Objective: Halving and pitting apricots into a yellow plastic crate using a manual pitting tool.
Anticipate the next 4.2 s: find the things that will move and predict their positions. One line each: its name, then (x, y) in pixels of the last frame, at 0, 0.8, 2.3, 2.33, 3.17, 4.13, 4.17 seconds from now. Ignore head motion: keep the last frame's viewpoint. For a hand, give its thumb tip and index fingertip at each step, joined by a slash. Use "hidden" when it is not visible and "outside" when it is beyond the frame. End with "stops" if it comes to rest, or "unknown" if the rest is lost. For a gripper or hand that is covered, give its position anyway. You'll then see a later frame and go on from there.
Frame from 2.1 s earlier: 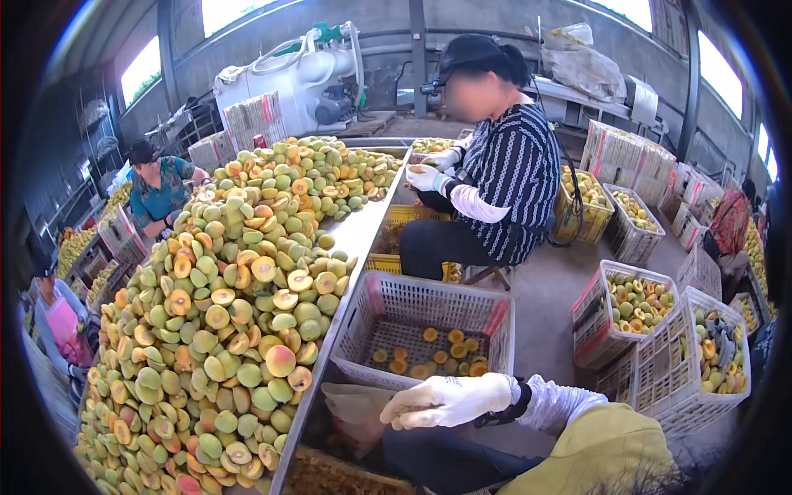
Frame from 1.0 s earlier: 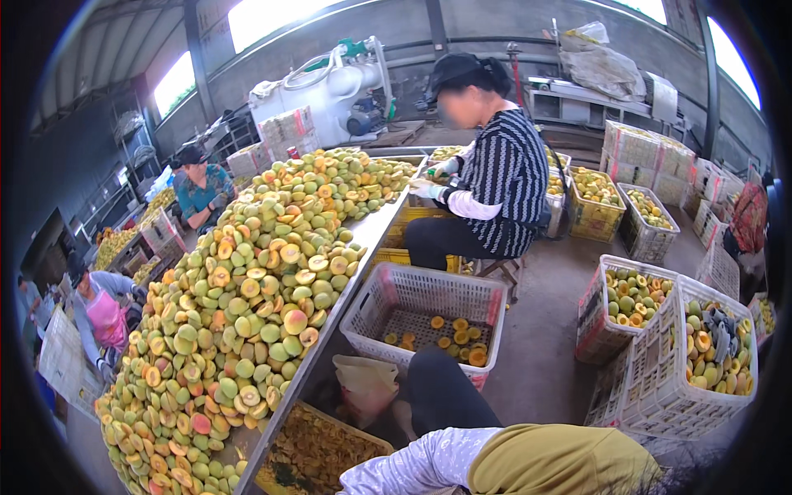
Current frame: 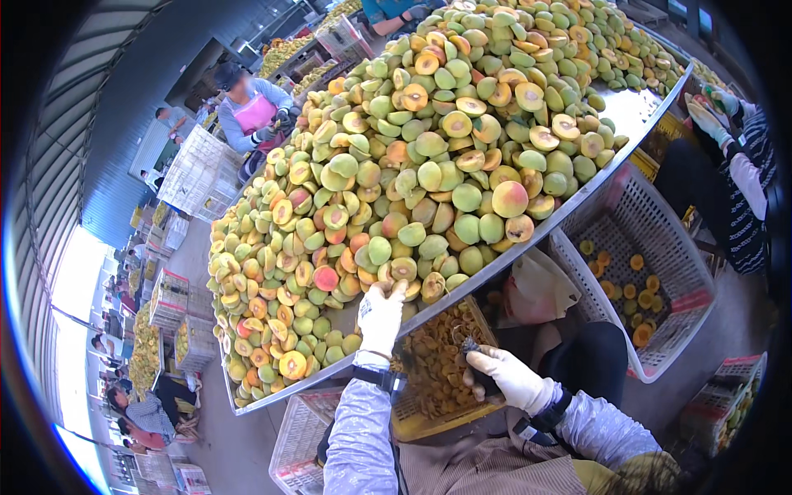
black-handled metal pitting tool: (471, 351) (461, 370) (453, 396) (454, 394) hidden (450, 409) (452, 407)
yellow-green apricot half: (394, 290) (410, 373) (432, 395) (434, 394) hidden (433, 406) (436, 406)
left hand: (404, 289)/(390, 287) (377, 363)/(405, 346) (413, 386)/(431, 373) (415, 387)/(431, 371) (416, 387)/(426, 371) (409, 395)/(435, 385) (409, 395)/(435, 386)
right hand: (472, 355)/(468, 365) (453, 385)/(451, 374) (450, 406)/(462, 397) (450, 403)/(462, 397) (452, 398)/(452, 389) (447, 425)/(458, 407) (449, 424)/(460, 406)

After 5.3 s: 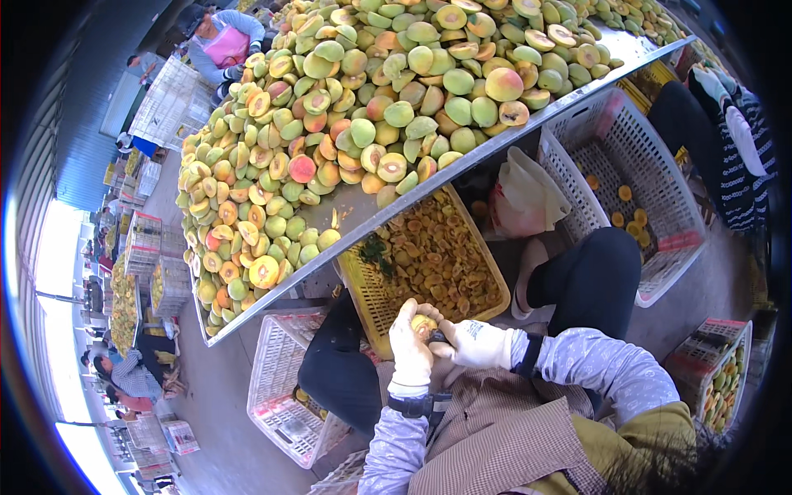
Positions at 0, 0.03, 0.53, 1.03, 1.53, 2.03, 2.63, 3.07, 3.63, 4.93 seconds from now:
black-handled metal pitting tool: (437, 335) (438, 334) (430, 335) (456, 293) (443, 310) (452, 293) (452, 305) (446, 316) (418, 324) hidden
yellow-green apricot half: (422, 327) (424, 325) (421, 328) (409, 312) (417, 315) (419, 323) hidden hidden hidden hidden
left hand: (407, 304)/(425, 313) (407, 304)/(426, 312) (407, 300)/(416, 315) (390, 302)/(401, 295) (418, 315)/(415, 301) (415, 323)/(405, 307) (276, 322)/(254, 312) (317, 200)/(305, 175) (321, 220)/(317, 198) (324, 221)/(319, 205)
right hand: (436, 352)/(444, 336) (435, 349)/(443, 339) (433, 336)/(447, 360) (449, 309)/(455, 296) (449, 321)/(452, 301) (464, 302)/(468, 292) (456, 317)/(464, 303) (454, 326)/(462, 316) (435, 335)/(432, 328) (433, 330)/(438, 320)

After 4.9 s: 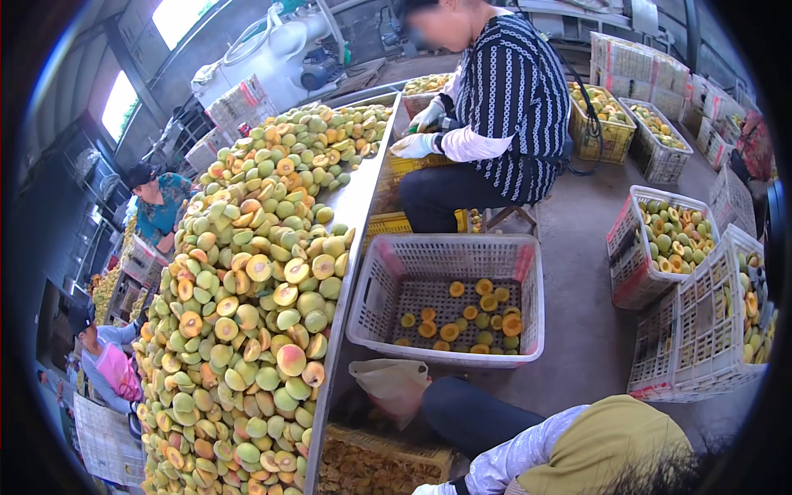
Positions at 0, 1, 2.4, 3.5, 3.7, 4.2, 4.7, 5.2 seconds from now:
black-handled metal pitting tool: hidden outside (393, 487) (410, 483) (405, 486) outside outside outside
left hand: outside outside outside outside outside (299, 486)/(278, 493) outside outside
right hand: outside outside outside/(408, 492) (423, 484)/(421, 481) outside/(418, 494) outside outside outside

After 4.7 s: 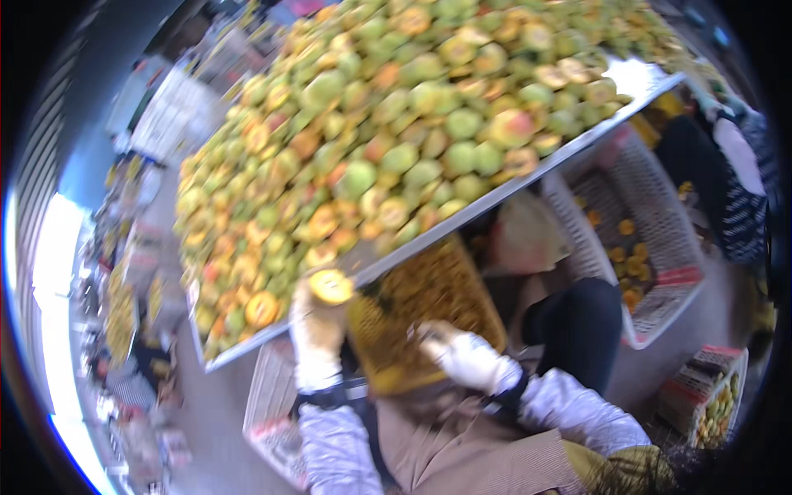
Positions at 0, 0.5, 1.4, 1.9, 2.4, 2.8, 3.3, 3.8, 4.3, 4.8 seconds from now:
black-handled metal pitting tool: (417, 333) (404, 368) (409, 367) (418, 376) (421, 384) (433, 379) (425, 350) (451, 333) hidden hidden
green apricot half with orange flesh: (330, 286) (385, 369) (393, 362) (401, 368) (406, 374) (403, 357) (397, 358) (318, 379) hidden hidden
left hand: (304, 282)/(324, 267) (351, 352)/(384, 343) (351, 350)/(391, 338) (367, 354)/(401, 349) (378, 348)/(406, 360) (380, 334)/(401, 346) (402, 359)/(396, 335) (321, 380)/(308, 362) (330, 265)/(320, 243) (377, 242)/(378, 216)
right hand: (430, 350)/(425, 339) (405, 383)/(414, 362) (413, 368)/(420, 390) (414, 385)/(421, 384) (415, 391)/(429, 400) (430, 361)/(433, 392) (436, 361)/(436, 346) (462, 342)/(463, 337) (434, 355)/(436, 350) (438, 343)/(440, 340)

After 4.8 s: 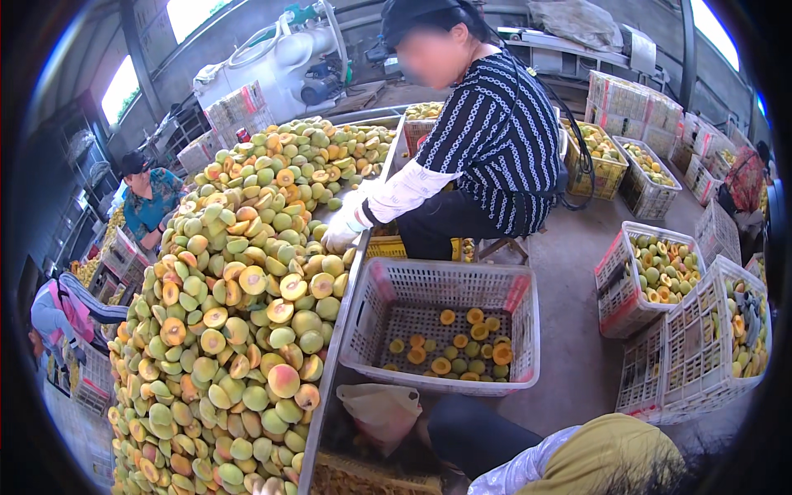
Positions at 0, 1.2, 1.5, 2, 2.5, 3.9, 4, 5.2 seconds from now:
left hand: (285, 494)/(270, 477) outside outside outside outside outside outside outside

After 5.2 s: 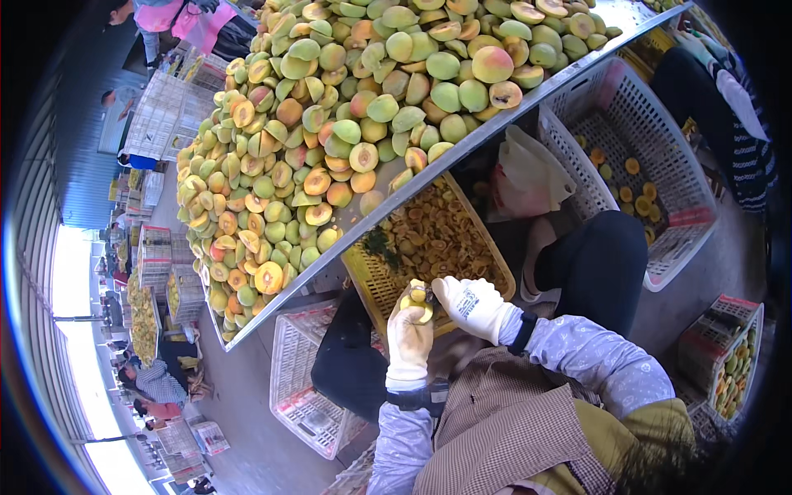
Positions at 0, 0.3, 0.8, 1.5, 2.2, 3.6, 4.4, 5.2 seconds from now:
black-handled metal pitting tool: (428, 293) (452, 285) (479, 298) (447, 291) (428, 294) (440, 280) (428, 299) (454, 276)
pale yellow apricot half: (416, 308) (360, 326) hidden hidden hidden hidden hidden hidden
yellow apricot half with brown pit: (318, 214) (318, 214) (318, 214) (328, 212) (408, 288) (406, 298) (414, 304) (406, 308)
left hand: (418, 311)/(416, 283) (362, 329)/(351, 305) (295, 279)/(275, 268) (339, 218)/(325, 202) (386, 270)/(401, 260) (404, 295)/(404, 272) (433, 302)/(418, 282) (382, 296)/(397, 287)
right hand: (449, 299)/(448, 290) (463, 296)/(465, 286) (472, 316)/(478, 292) (445, 302)/(453, 288) (427, 308)/(442, 296) (449, 295)/(449, 276) (426, 321)/(422, 290) (460, 284)/(458, 270)

